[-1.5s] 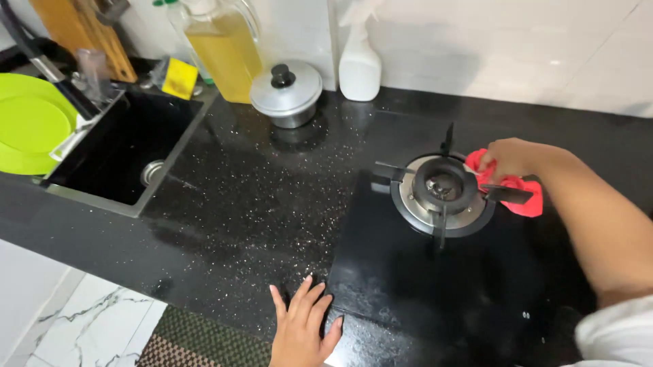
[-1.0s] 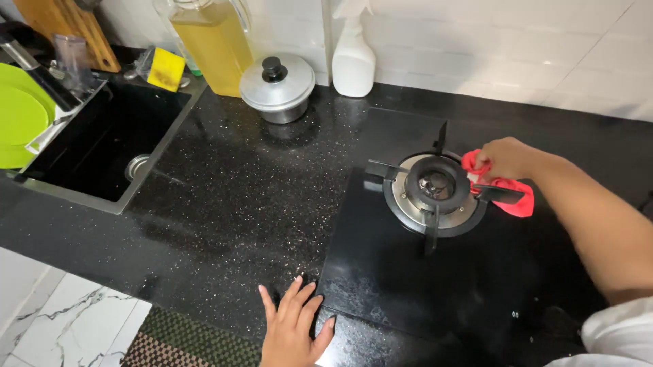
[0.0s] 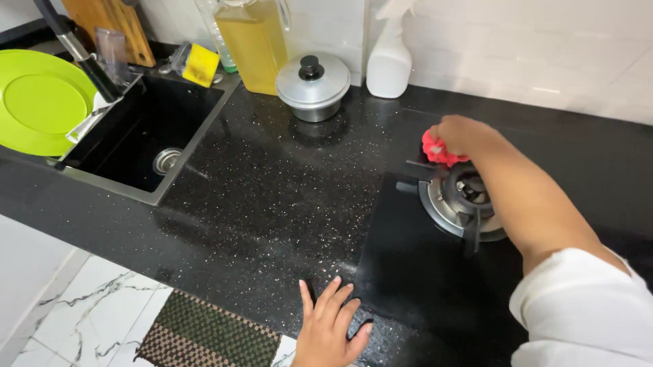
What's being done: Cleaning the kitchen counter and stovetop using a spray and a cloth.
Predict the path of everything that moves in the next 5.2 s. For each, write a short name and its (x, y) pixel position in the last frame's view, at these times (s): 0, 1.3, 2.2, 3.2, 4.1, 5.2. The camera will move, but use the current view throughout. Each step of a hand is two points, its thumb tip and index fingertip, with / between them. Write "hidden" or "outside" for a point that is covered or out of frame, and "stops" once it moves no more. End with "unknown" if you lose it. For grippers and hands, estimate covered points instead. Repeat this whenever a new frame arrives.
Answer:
red cleaning cloth: (440, 150) (403, 167) (461, 216) (522, 190) (557, 158) outside
left hand: (368, 328)/(356, 305) (362, 328)/(353, 307) (362, 328)/(355, 309) (360, 323)/(354, 314) (352, 322)/(345, 314) (344, 312)/(339, 304)
right hand: (442, 152)/(436, 150) (420, 173)/(420, 167) (461, 224)/(478, 220) (533, 178)/(538, 178) (558, 159)/(559, 144) outside

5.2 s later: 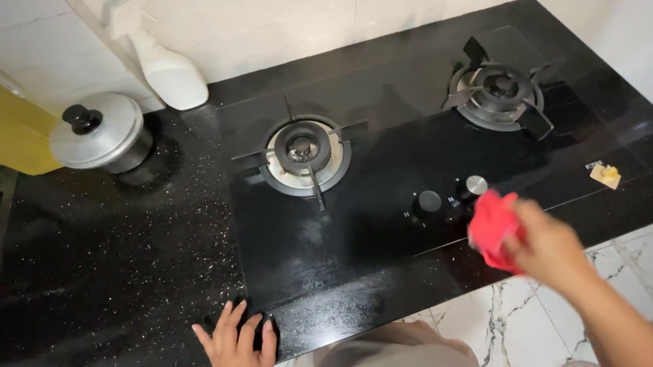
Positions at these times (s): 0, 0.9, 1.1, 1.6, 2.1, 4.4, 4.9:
red cleaning cloth: (494, 228) (440, 184) (446, 193) (529, 228) (395, 179) (546, 174) (498, 252)
right hand: (502, 239)/(507, 207) (449, 209)/(440, 188) (451, 220)/(447, 197) (551, 241)/(563, 223) (346, 180)/(357, 156) (558, 191)/(565, 163) (503, 248)/(504, 243)

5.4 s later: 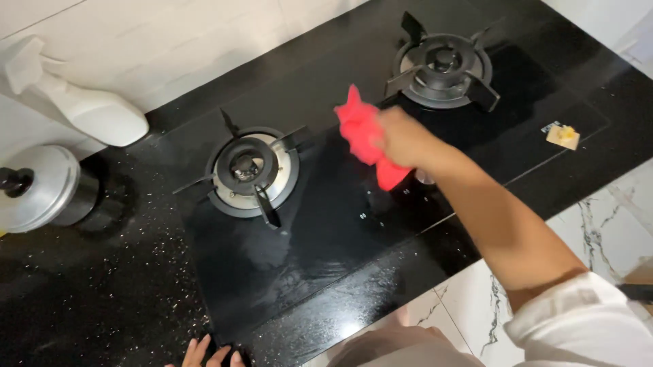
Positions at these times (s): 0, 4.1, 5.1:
red cleaning cloth: (365, 137) (519, 293) (464, 151)
left hand: (231, 351)/(222, 349) outside (494, 220)/(465, 209)
right hand: (374, 142)/(375, 136) (535, 296)/(518, 281) (495, 161)/(471, 154)

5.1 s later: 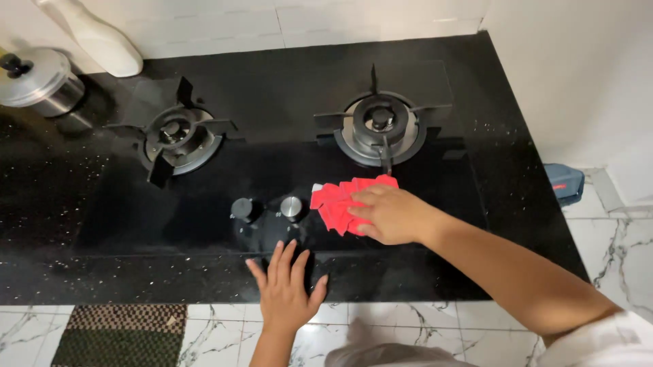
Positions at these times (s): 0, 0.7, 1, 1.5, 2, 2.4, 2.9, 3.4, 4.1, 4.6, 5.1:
red cleaning cloth: (345, 204) (445, 155) (414, 179) (467, 143) (473, 122) (415, 90) (410, 79) (407, 84) (345, 59) (333, 79) (287, 118)
left hand: (323, 275)/(304, 252) (327, 278)/(310, 265) (340, 259)/(322, 246) (341, 253)/(322, 241) (340, 252)/(323, 241) (340, 251)/(325, 240) (337, 251)/(323, 241) (336, 251)/(324, 241) (241, 262)/(220, 248) (245, 264)/(223, 251) (241, 260)/(220, 246)
right hand: (365, 227)/(353, 211) (467, 175)/(450, 164) (440, 185)/(432, 181) (462, 172)/(460, 156) (472, 132)/(466, 123) (446, 104)/(430, 96) (419, 84)/(410, 74) (416, 90)/(408, 75) (357, 45)/(353, 34) (342, 86)/(343, 87) (305, 105)/(298, 101)

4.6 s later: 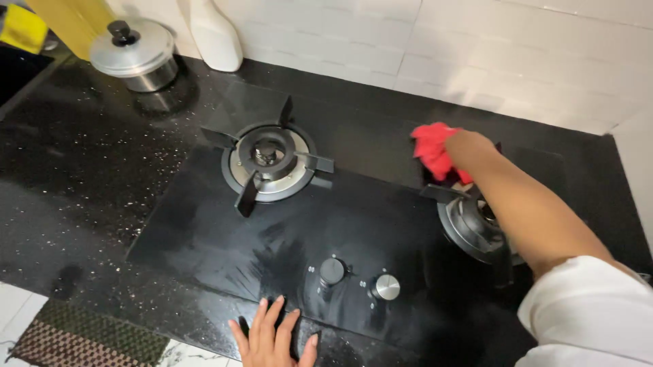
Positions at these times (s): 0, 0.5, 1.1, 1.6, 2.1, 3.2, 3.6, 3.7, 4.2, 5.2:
red cleaning cloth: (436, 149) (388, 180) (453, 136) (446, 126) (508, 165) (520, 108) (435, 163) (405, 174) (392, 160) (408, 250)
left hand: (313, 335)/(293, 313) (313, 333)/(294, 308) (314, 331)/(293, 307) (313, 331)/(294, 306) (315, 333)/(295, 309) (313, 334)/(295, 307) (319, 336)/(303, 309) (319, 336)/(303, 308) (321, 332)/(304, 305) (314, 325)/(297, 299)
right hand: (444, 159)/(442, 159) (412, 175)/(404, 167) (476, 159)/(474, 146) (464, 119)/(459, 108) (506, 168)/(509, 166) (540, 116)/(527, 105) (443, 181)/(436, 175) (429, 192)/(418, 184) (407, 178)/(393, 164) (429, 285)/(420, 275)

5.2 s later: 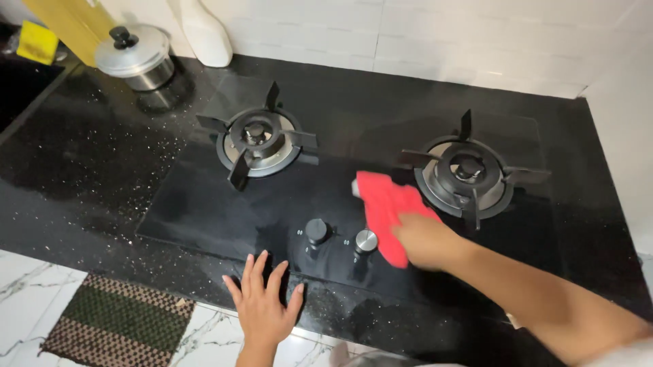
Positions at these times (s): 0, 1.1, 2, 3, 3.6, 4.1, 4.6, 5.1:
red cleaning cloth: (389, 212) (320, 329) (577, 262) (508, 198) (508, 196) (540, 245) (408, 185) (423, 194)
left hand: (301, 285)/(284, 263) (299, 293)/(282, 265) (275, 280)/(257, 258) (280, 276)/(261, 261) (281, 276)/(265, 261) (282, 276)/(265, 261) (283, 277)/(268, 263) (283, 278)/(269, 264)
right hand: (410, 242)/(402, 235) (344, 344)/(345, 325) (581, 248)/(586, 238) (491, 206)/(492, 197) (490, 211)/(491, 203) (569, 234)/(543, 215) (420, 214)/(423, 195) (422, 228)/(424, 206)

